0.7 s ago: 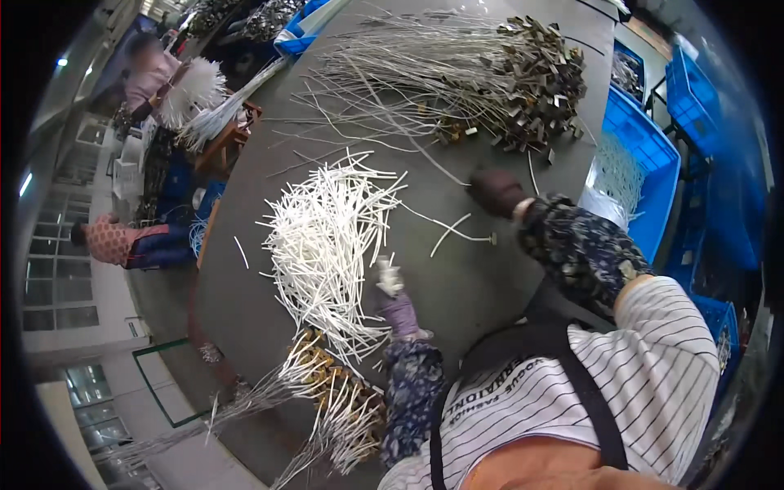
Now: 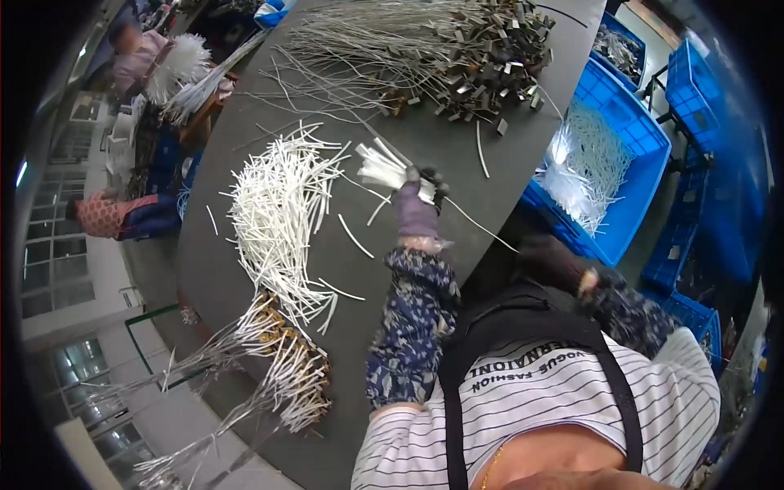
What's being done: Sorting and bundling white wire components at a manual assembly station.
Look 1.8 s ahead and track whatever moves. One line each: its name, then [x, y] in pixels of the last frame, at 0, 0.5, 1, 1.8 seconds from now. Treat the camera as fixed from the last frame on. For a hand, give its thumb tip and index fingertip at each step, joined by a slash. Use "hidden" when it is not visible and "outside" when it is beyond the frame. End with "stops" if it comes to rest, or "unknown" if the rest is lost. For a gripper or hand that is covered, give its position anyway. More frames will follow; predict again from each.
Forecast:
long thin wire with metal terminal: [446, 198] [483, 217] [451, 206] [379, 164]
handful of short white sleeves: [390, 171] [296, 166] [388, 178] [342, 205]
left hand: [411, 172]/[427, 170] [309, 148]/[317, 144] [405, 185]/[409, 179] [365, 211]/[369, 220]
right hand: [522, 265]/[522, 259] [594, 265]/[595, 270] [569, 257]/[570, 264] [429, 199]/[432, 177]

